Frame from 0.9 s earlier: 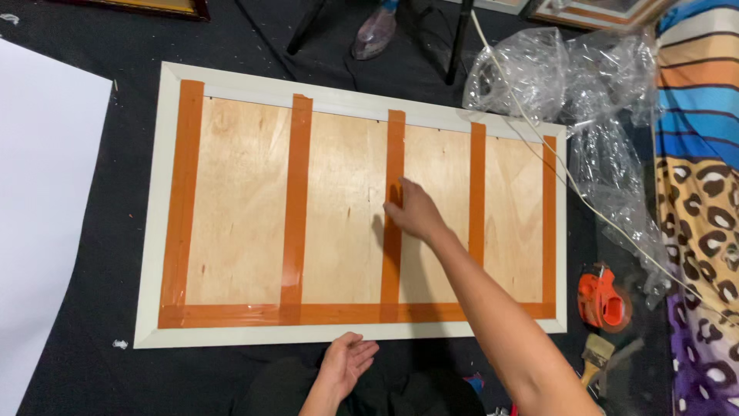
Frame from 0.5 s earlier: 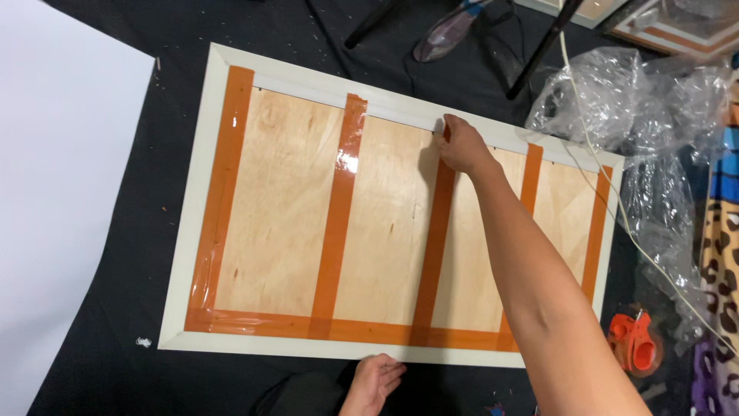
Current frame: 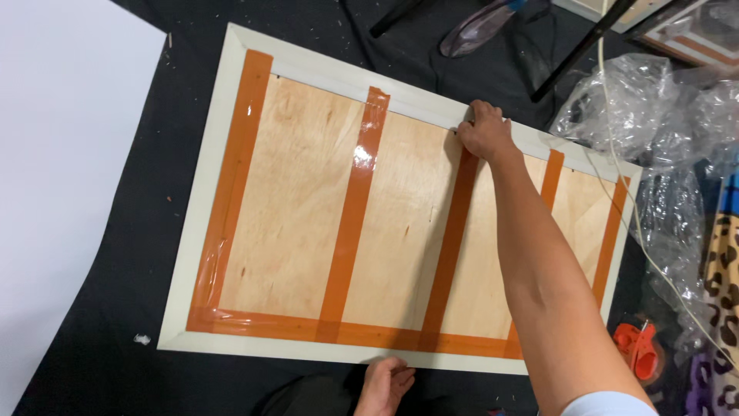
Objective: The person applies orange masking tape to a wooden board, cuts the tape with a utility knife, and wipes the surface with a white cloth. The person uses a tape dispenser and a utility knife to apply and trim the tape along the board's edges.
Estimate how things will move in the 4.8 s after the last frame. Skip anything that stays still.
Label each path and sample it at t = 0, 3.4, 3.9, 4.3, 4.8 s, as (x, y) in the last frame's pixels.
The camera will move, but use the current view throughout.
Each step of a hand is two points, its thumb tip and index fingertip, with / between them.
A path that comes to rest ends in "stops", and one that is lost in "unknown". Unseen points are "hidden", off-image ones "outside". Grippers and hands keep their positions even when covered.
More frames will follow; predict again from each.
white-framed wooden board with orange tape strips: (421, 225) (427, 212) (419, 206) (426, 193) (408, 194)
left hand: (398, 356)/(405, 355) (532, 131)/(522, 100) (522, 119)/(512, 95) (520, 115)/(505, 94) (510, 118)/(493, 96)

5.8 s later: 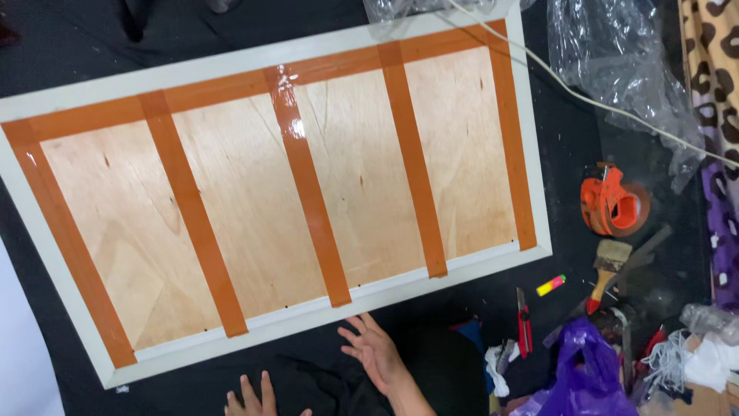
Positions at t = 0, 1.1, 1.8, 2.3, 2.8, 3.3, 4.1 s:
orange handheld tape dispenser: (612, 203) (612, 203) (605, 201) (583, 244) (476, 291) (473, 289) (487, 285)
left hand: (313, 394)/(276, 358) (329, 411)/(299, 379) (342, 415)/(310, 384) (347, 406)/(315, 373) (349, 308)/(346, 274) (353, 306)/(348, 274) (437, 286)/(438, 251)
right hand: (364, 338)/(359, 315) (535, 290)/(541, 281) (607, 238)/(629, 233) (587, 293)/(603, 288) (465, 362)/(495, 353) (460, 356)/(489, 347) (473, 343)/(499, 340)

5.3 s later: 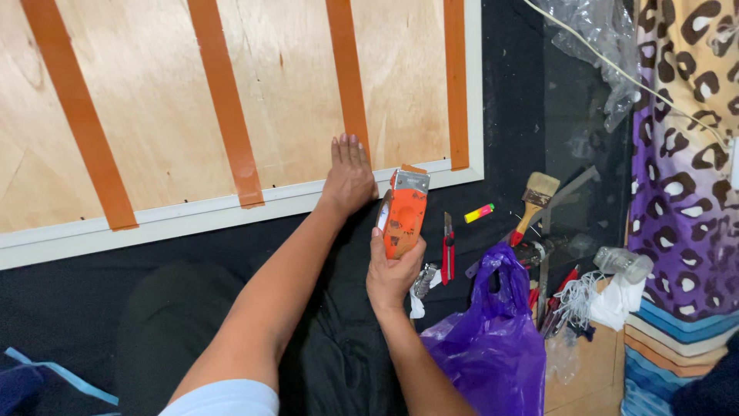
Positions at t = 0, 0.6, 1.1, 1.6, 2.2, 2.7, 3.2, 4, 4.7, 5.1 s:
orange handheld tape dispenser: (403, 214) (403, 210) (399, 213) (401, 220) (393, 224) (337, 157) (300, 110) stops
red utility knife: (447, 248) (447, 248) (447, 248) (447, 248) (447, 248) (447, 248) (447, 248) (359, 202) (135, 217) (132, 237)
left hand: (368, 182)/(358, 145) (364, 175)/(358, 142) (365, 180)/(358, 150) (187, 216)/(144, 180) (134, 224)/(149, 239) (134, 225)/(149, 244) (142, 224)/(157, 236) (131, 232)/(147, 237) (119, 223)/(142, 230) (98, 230)/(119, 231)
right hand: (375, 231)/(403, 229) (375, 229)/(404, 227) (373, 231)/(401, 230) (368, 238)/(398, 237) (364, 240)/(395, 242) (327, 196)/(345, 171) (371, 185)/(389, 159) (359, 218)/(361, 194) (151, 222)/(126, 213) (149, 236)/(113, 234)

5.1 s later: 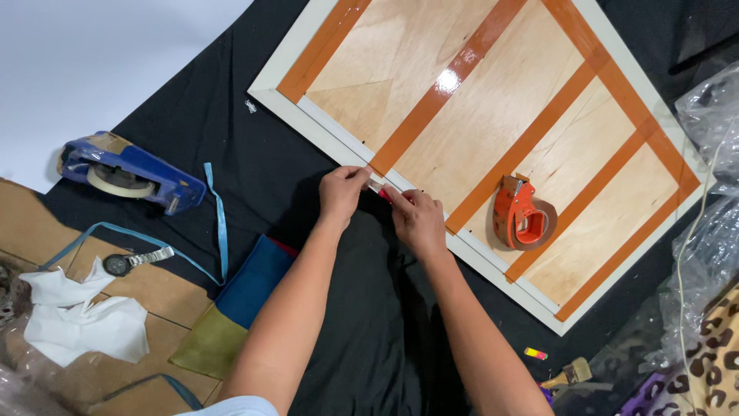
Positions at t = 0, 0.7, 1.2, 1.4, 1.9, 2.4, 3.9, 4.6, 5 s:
red utility knife: (385, 193) (396, 188) (393, 185) (392, 185) (405, 200) (472, 317) stops
left hand: (367, 164)/(366, 173) (364, 172)/(355, 185) (371, 169)/(367, 184) (371, 169)/(367, 183) (368, 172)/(362, 186) (382, 190)/(366, 185) (369, 198)/(354, 190) (353, 178)/(347, 179) (343, 178)/(337, 181)
right hand: (397, 205)/(386, 184) (405, 202)/(400, 183) (404, 199)/(398, 181) (404, 199)/(396, 180) (419, 216)/(410, 197) (465, 321)/(480, 306) (461, 322)/(477, 312) stops

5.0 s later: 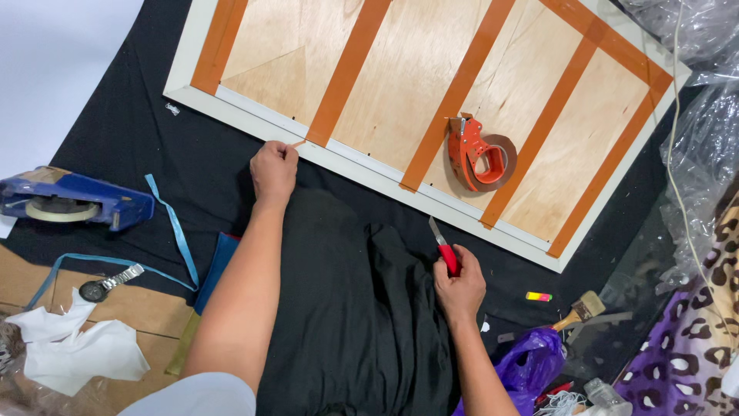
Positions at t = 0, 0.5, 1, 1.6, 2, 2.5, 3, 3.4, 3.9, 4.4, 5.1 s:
red utility knife: (446, 251) (445, 251) (444, 251) (444, 246) (448, 246) (444, 248) (448, 244) (426, 211) (416, 199) (424, 201) (454, 257)
small orange tape scrap: (297, 144) (297, 150) (297, 142) (393, 206) (336, 173) (257, 126) stops
left hand: (290, 145)/(285, 151) (306, 150)/(303, 150) (294, 141)/(298, 143) (392, 200)/(379, 207) (311, 158)/(298, 173) (312, 151)/(293, 164) (306, 152)/(295, 165) (397, 196)/(395, 212) (390, 187)/(394, 202) (389, 186)/(391, 202) (411, 198)/(389, 206)
right hand: (444, 257)/(456, 246) (443, 258)/(455, 247) (443, 258)/(454, 248) (440, 252)/(449, 240) (444, 253)/(453, 243) (441, 254)/(448, 244) (445, 251)/(455, 234) (429, 222)/(428, 206) (425, 209)/(416, 194) (435, 211)/(424, 195) (449, 263)/(463, 253)

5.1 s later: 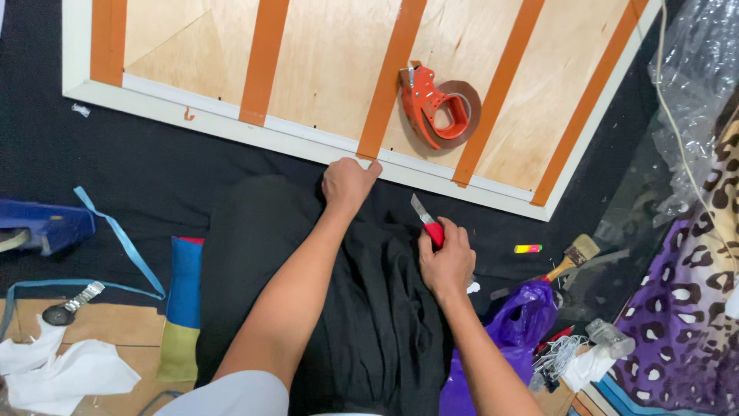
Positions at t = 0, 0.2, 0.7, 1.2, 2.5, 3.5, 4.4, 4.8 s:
left hand: (377, 165)/(357, 177) (376, 163)/(353, 168) (373, 163)/(351, 164) (372, 162)/(356, 175) (339, 153)/(333, 157) (362, 158)/(340, 165) (358, 158)/(342, 161) (362, 154)/(354, 154)

